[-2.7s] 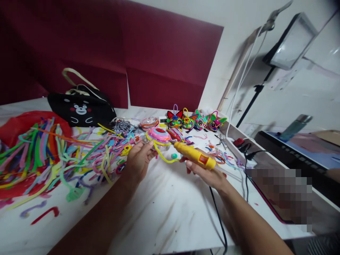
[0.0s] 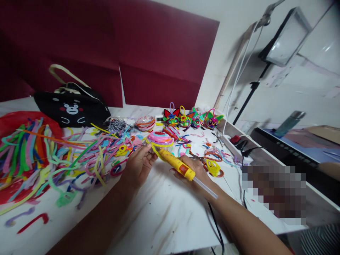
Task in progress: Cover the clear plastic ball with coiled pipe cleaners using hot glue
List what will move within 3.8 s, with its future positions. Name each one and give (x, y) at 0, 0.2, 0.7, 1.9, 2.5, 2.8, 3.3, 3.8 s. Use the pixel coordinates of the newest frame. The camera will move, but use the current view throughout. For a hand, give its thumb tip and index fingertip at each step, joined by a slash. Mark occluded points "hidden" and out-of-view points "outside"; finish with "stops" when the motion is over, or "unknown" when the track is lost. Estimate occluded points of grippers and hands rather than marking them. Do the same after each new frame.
left hand: (151, 144)/(150, 143) (150, 144)/(148, 144) (152, 146)/(151, 145) (143, 143)/(144, 138) (144, 143)/(146, 140) (145, 144)/(147, 139) stops

